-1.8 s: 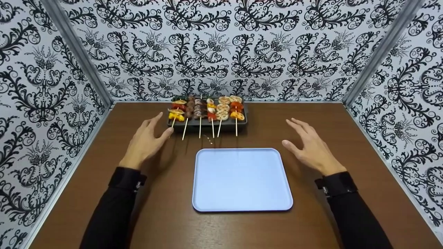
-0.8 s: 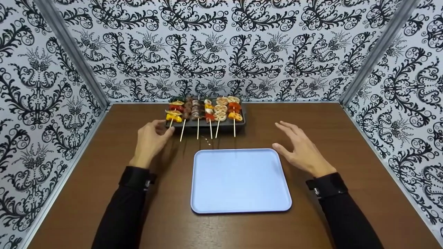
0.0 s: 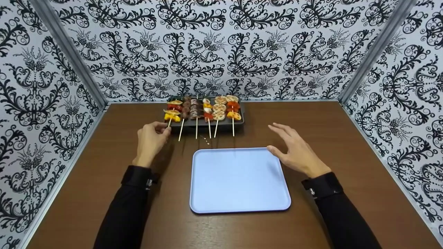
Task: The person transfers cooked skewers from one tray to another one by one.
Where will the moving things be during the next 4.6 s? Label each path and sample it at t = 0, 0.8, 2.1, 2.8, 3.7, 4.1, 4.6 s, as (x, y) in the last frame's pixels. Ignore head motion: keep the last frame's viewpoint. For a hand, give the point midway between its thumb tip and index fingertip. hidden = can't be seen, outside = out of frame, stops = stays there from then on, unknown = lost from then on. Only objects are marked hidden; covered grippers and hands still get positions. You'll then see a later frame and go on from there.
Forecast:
right hand: (270, 139) (265, 142) (257, 146) (252, 150) (258, 150) (263, 151) (267, 152)

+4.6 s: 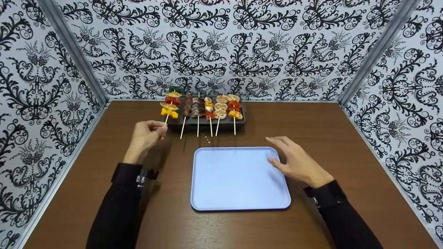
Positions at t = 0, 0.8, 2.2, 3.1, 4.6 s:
bell pepper and chicken skewer: (170, 107) (170, 105) (188, 105) (203, 111) (236, 128)
left hand: (167, 128) (168, 128) (182, 130) (196, 137) (226, 158)
right hand: (268, 151) (279, 160) (280, 168) stops

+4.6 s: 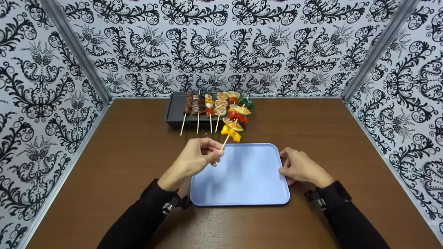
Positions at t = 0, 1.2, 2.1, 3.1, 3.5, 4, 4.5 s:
bell pepper and chicken skewer: (234, 124) (250, 145) (256, 158) (263, 166) (264, 167) (270, 169) (271, 169)
left hand: (224, 154) (240, 173) (248, 183) (261, 193) (267, 194) (276, 198) (279, 199)

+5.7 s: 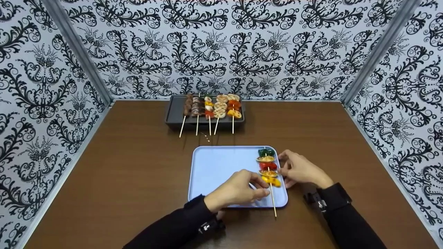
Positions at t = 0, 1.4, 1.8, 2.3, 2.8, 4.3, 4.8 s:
left hand: (270, 194) (234, 146) (226, 138) (217, 131) (205, 127) (184, 123) (184, 127)

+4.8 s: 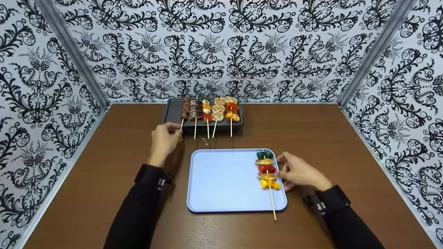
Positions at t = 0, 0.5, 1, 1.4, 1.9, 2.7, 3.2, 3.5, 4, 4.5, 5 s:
brown meat chunk skewer: (185, 113) (185, 113) (185, 113) (185, 113) (185, 112) (185, 110) (185, 109) (186, 107) (190, 107) (194, 106) (198, 107)
left hand: (182, 131) (183, 132) (185, 134) (185, 133) (185, 132) (184, 131) (185, 131) (186, 130) (189, 130) (193, 132) (196, 134)

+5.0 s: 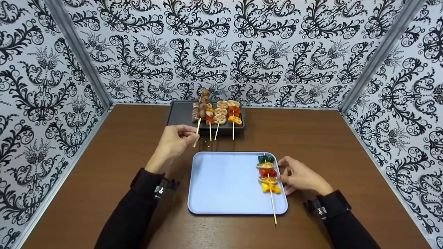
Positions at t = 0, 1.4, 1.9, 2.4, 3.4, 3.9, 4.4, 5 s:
brown meat chunk skewer: (202, 109) (224, 128) (232, 133) (240, 143) (248, 157) (249, 165) (251, 169) (253, 173)
left hand: (199, 136) (216, 158) (223, 165) (231, 175) (241, 190) (245, 197) (248, 202) (252, 206)

